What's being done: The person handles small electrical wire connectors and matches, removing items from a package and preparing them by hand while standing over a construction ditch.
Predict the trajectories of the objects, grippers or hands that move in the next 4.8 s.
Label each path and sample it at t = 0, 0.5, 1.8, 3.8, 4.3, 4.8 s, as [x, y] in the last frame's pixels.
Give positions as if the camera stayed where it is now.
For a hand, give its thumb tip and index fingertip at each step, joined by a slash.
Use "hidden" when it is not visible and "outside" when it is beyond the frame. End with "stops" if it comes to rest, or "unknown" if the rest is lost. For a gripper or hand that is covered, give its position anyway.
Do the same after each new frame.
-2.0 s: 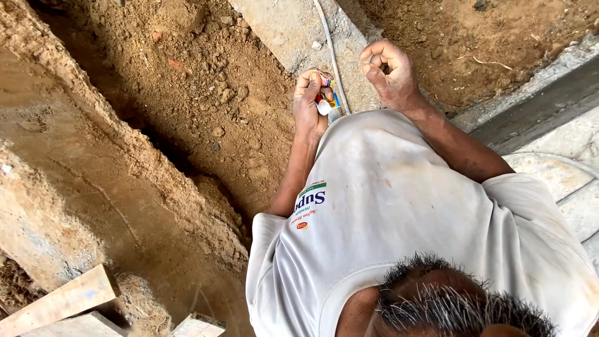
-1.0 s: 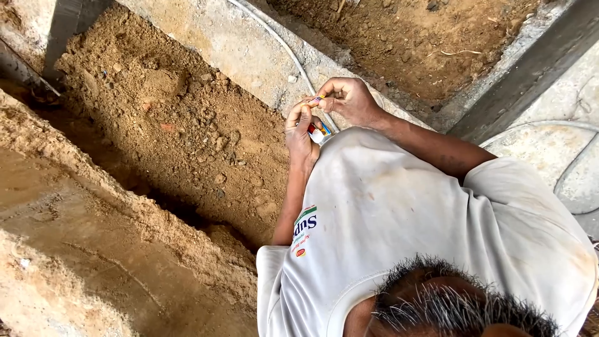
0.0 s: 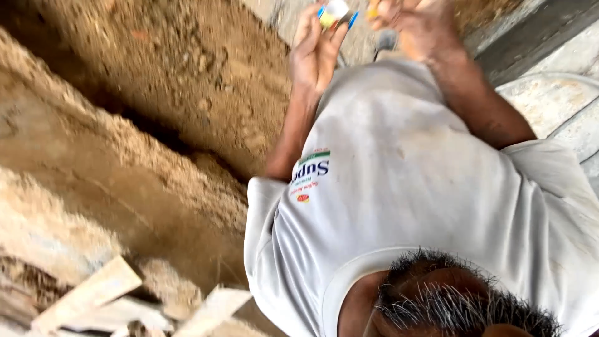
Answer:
red, yellow and blue packet: [337, 16] hidden [349, 18] hidden hidden [357, 17]
left hand: [313, 23]/[318, 5] [342, 6]/[346, 20] [349, 16]/[344, 5] unknown
right hand: [387, 4]/[381, 2] [386, 17]/[380, 20] [378, 19]/[361, 4] unknown

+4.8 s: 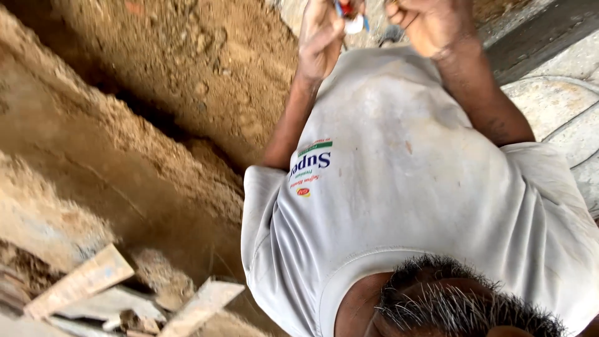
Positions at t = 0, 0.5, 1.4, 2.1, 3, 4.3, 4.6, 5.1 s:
red, yellow and blue packet: [351, 13] [335, 28] [321, 48] [317, 35] [317, 47] [308, 43] [312, 43] [317, 41]
small yellow and purple wrapped roll: hidden outside [360, 13] outside hidden outside outside outside
left hand: [339, 22]/[341, 5] [332, 42]/[334, 8] [316, 42]/[326, 18] [313, 30]/[321, 6] [313, 34]/[329, 21] [297, 32]/[320, 5] [304, 30]/[325, 5] [311, 30]/[330, 3]
right hand: outside/[407, 2] outside [366, 4]/[348, 4] [366, 2]/outside outside outside outside outside

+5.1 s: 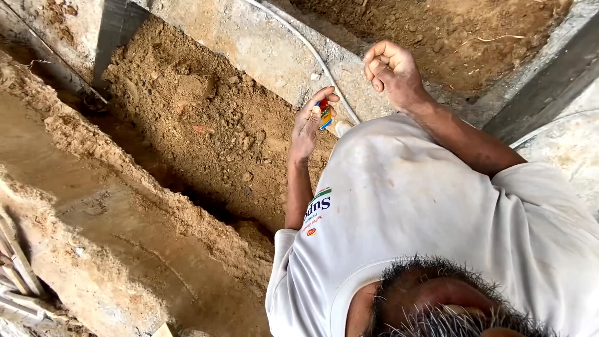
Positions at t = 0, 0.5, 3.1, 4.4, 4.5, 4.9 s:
red, yellow and blue packet: [324, 114] [314, 115] [313, 139] [330, 120] stops
left hand: [318, 107]/[332, 89] [306, 108]/[318, 90] [298, 137]/[311, 114] [317, 117]/[332, 86] [316, 119]/[333, 88] [320, 115]/[334, 91]
right hand: [370, 61]/[366, 62] [362, 72]/[360, 56] outside [340, 108]/[334, 102] stops

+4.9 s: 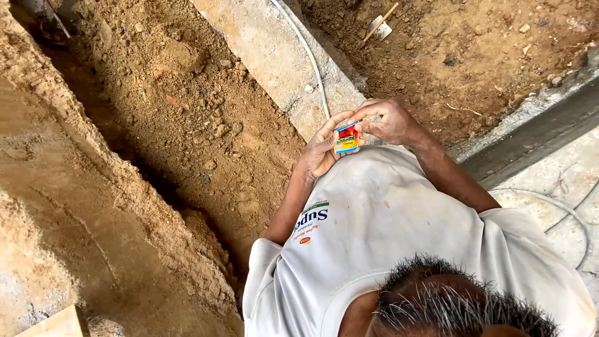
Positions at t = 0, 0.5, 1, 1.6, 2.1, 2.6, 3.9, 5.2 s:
left hand: [338, 132]/[351, 112] [340, 131]/[349, 112] [344, 134]/[351, 113] [337, 127]/[346, 111] [338, 129]/[347, 111] [332, 131]/[343, 122] [353, 130]/[353, 110] [348, 125]/[354, 108]
right hand: [357, 130]/[353, 121] [354, 129]/[350, 121] [358, 126]/[355, 119] [352, 122]/[354, 118] [364, 107]/[361, 98] [539, 45]/[512, 38] [363, 125]/[358, 120] [359, 123]/[358, 116]

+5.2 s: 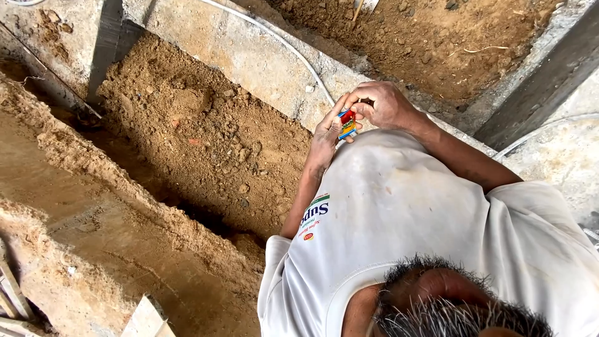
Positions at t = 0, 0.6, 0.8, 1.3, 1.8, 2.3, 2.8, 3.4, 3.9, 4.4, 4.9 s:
red, yellow and blue packet: [347, 124] [321, 114] [318, 112] [312, 138] [331, 122] [331, 122] [332, 121] [312, 123] [314, 117] [311, 138] [322, 117]
left hand: [340, 116]/[345, 96] [311, 110]/[328, 98] [312, 115]/[328, 101] [305, 138]/[323, 124] [325, 123]/[341, 111] [326, 125]/[343, 111] [326, 125]/[343, 111] [306, 124]/[317, 112] [309, 119]/[319, 107] [297, 136]/[318, 124] [316, 119]/[332, 108]
right hand: [351, 111]/[349, 104] [364, 90]/[366, 82] [367, 91]/[368, 83] [363, 96]/[364, 89] [357, 98]/[359, 93] [352, 100]/[355, 95] [351, 101]/[354, 96] [352, 102]/[356, 97] [353, 102]/[355, 95] [358, 99]/[359, 94] [355, 98]/[358, 91]

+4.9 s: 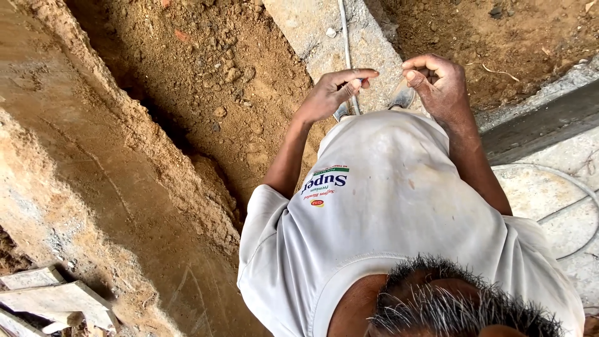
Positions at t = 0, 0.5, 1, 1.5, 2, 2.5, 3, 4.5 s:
red, yellow and blue packet: [360, 83] [350, 84] [335, 104] [347, 93] [358, 79] [364, 97] [364, 61] [372, 56]
left hand: [356, 84]/[373, 76] [343, 79]/[367, 74] [326, 99]/[353, 85] [337, 96]/[361, 71] [351, 76]/[374, 38] [362, 86]/[386, 65] [361, 40]/[376, 39] [382, 56]/[391, 45]
right hand: [404, 73]/[405, 65] [401, 70]/[403, 61] [395, 73]/[398, 62] [372, 78]/[374, 64] [361, 70]/[370, 58] [374, 66]/[376, 60] [355, 93]/[365, 65] [402, 46]/[399, 39]

